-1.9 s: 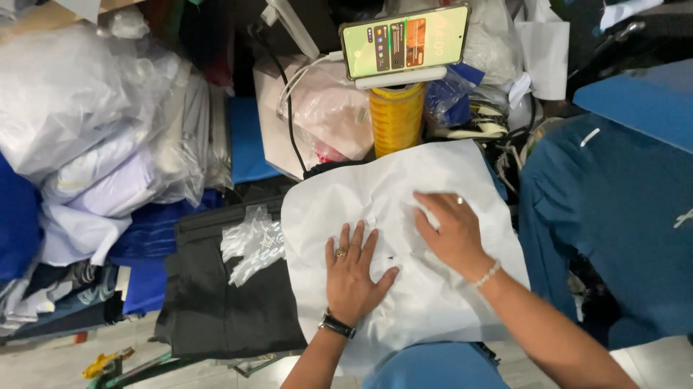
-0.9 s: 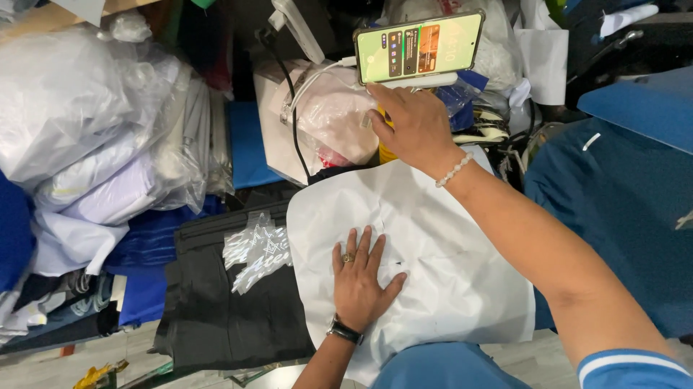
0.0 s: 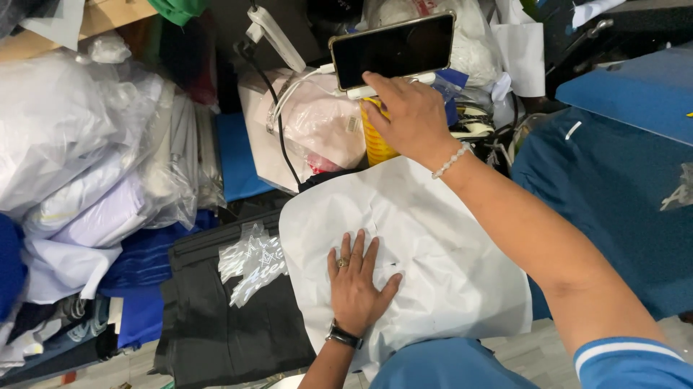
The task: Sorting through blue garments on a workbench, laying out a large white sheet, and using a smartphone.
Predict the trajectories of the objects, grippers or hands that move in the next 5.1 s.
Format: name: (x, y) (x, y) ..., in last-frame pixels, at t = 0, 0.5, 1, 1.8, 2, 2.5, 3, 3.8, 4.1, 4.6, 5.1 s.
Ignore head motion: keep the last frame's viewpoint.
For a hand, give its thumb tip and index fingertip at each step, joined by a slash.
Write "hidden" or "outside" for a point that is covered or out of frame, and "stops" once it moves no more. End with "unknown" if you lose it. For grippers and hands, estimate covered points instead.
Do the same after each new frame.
smartphone in clear case: (392, 51) (392, 51) (380, 45) (300, 85) (277, 89) (309, 118) (237, 227) (193, 329) (228, 306) (249, 295) (251, 301)
white power bank: (392, 84) (392, 84) (392, 84) (392, 84) (392, 84) (390, 82) (336, 201) (230, 333) hidden hidden hidden
white charging cable: (284, 95) (284, 95) (284, 95) hidden hidden hidden hidden (244, 350) (257, 347) (264, 350) (271, 352)
left hand: (401, 273)/(376, 240) (410, 290)/(381, 237) (405, 282)/(378, 237) (296, 112)/(291, 103) (275, 114)/(274, 104) (287, 132)/(290, 117) (220, 286)/(209, 266) (129, 373)/(167, 327) (179, 336)/(207, 292) (188, 326)/(228, 285) (193, 341)/(243, 296)
right hand: (368, 100)/(368, 76) (450, 50)/(466, 14) (443, 30)/(439, 21) (362, 67)/(357, 38) (352, 122)/(347, 98) (419, 105)/(383, 47) (354, 213)/(336, 159) (249, 302)/(240, 288) (252, 309)/(246, 290) (274, 306)/(270, 283) (280, 326)/(273, 284)

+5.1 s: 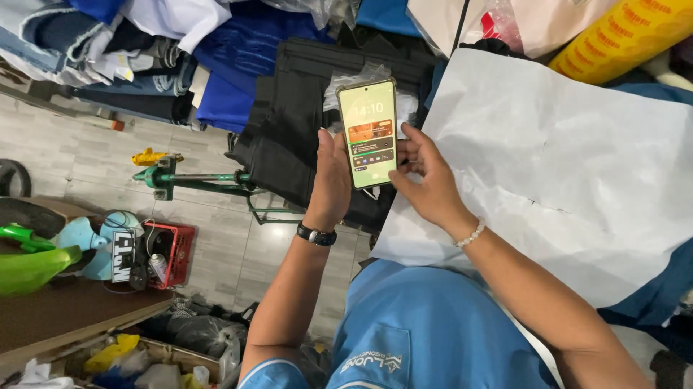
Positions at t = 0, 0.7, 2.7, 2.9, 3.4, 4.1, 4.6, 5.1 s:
smartphone in clear case: (369, 134) (356, 133) (371, 127) (349, 127) (359, 131) (356, 134) (344, 125) (340, 127)
white charging cable: (372, 192) (367, 189) hidden hidden (362, 188) (357, 191) (356, 186) (353, 186)
left hand: (321, 138)/(372, 124) (313, 141)/(355, 118) (330, 134)/(338, 133) (316, 127)/(341, 113) (315, 138)/(355, 117) (310, 140)/(351, 117) (293, 135)/(334, 111) (289, 131)/(326, 115)
right hand: (391, 174)/(405, 129) (366, 159)/(378, 126) (374, 147)/(374, 129) (355, 143)/(374, 107) (367, 164)/(382, 119) (377, 124)/(380, 113) (358, 177)/(374, 129) (362, 179)/(372, 129)

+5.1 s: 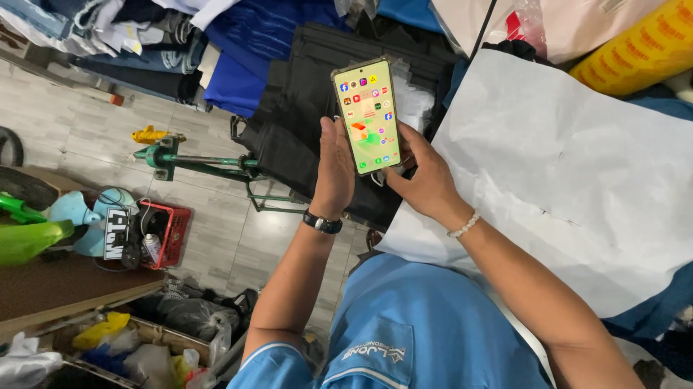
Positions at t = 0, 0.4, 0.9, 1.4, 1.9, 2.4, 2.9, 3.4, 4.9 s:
smartphone in clear case: (367, 117) (370, 118) (375, 121) (377, 122) (386, 130) (386, 131) (369, 123) (365, 117) (365, 115)
left hand: (321, 116)/(353, 103) (324, 122)/(357, 105) (330, 129)/(370, 110) (329, 129)/(373, 113) (350, 118)/(373, 104) (347, 131)/(383, 112) (325, 124)/(369, 101) (317, 122)/(356, 99) (318, 114)/(352, 97)
right hand: (383, 173)/(397, 121) (375, 169)/(396, 118) (390, 149)/(399, 120) (390, 148)/(399, 124) (399, 112)/(417, 77) (391, 114)/(417, 74) (387, 151)/(397, 124) (387, 158)/(394, 127) (382, 155)/(392, 120)

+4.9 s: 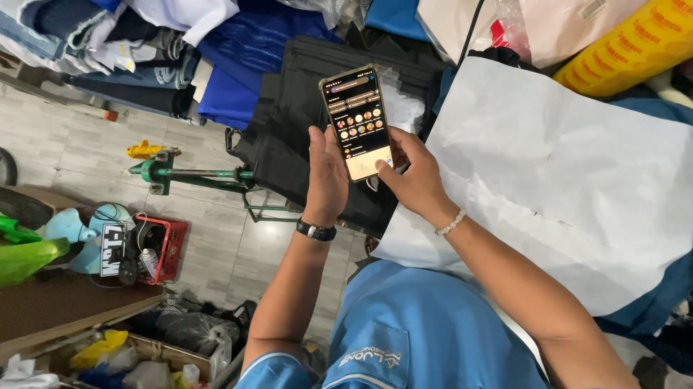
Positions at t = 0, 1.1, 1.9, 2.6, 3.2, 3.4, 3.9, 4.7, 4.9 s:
smartphone in clear case: (357, 124) (358, 122) (362, 124) (366, 127) (357, 131) (356, 131) (355, 134) (367, 139) (365, 140)
left hand: (311, 125)/(344, 108) (311, 124)/(348, 106) (315, 128)/(343, 108) (321, 131)/(365, 106) (314, 136)/(355, 112) (313, 136)/(352, 111) (311, 127)/(336, 115) (325, 144)/(371, 129) (323, 139)/(367, 121)
right hand: (376, 162)/(384, 128) (383, 158)/(385, 131) (378, 158)/(386, 133) (373, 156)/(385, 136) (380, 158)/(386, 135) (380, 159)/(387, 137) (381, 158)/(385, 138) (365, 125)/(388, 90) (368, 130)/(385, 98)

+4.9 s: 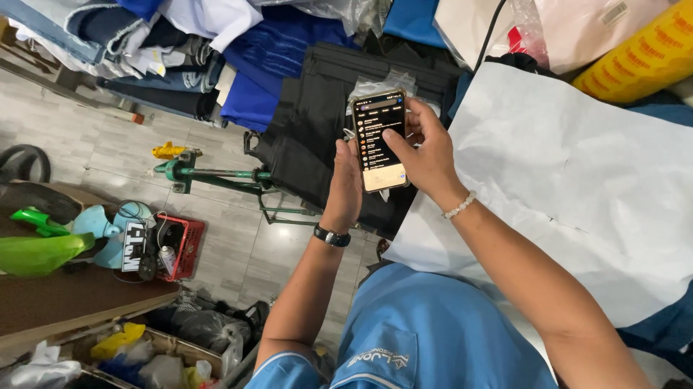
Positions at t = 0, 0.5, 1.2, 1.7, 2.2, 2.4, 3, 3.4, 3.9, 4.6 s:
smartphone in clear case: (381, 142) (375, 138) (369, 134) (371, 135) stops
left hand: (341, 139)/(383, 124) (335, 127)/(360, 117) (331, 128)/(352, 116) (329, 137)/(357, 119) (330, 128)/(352, 118) (330, 125)/(353, 115) unknown
right hand: (384, 132)/(401, 102) (393, 150)/(399, 128) (402, 172)/(399, 149) (397, 170)/(397, 150) (398, 171)/(398, 152) (399, 170)/(397, 151) (397, 170)/(397, 151) (398, 170)/(397, 152) (394, 164)/(399, 139) (394, 155)/(399, 129)

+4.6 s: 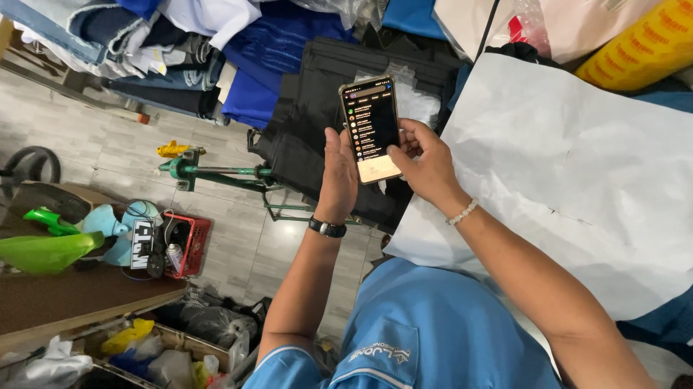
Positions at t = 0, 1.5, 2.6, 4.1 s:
left hand: (328, 118)/(354, 112) (331, 127)/(366, 110) (334, 128)/(372, 112) (336, 131)/(383, 122)
right hand: (392, 149)/(397, 123) (393, 142)/(394, 131) (393, 132)/(396, 130) (396, 123)/(399, 139)

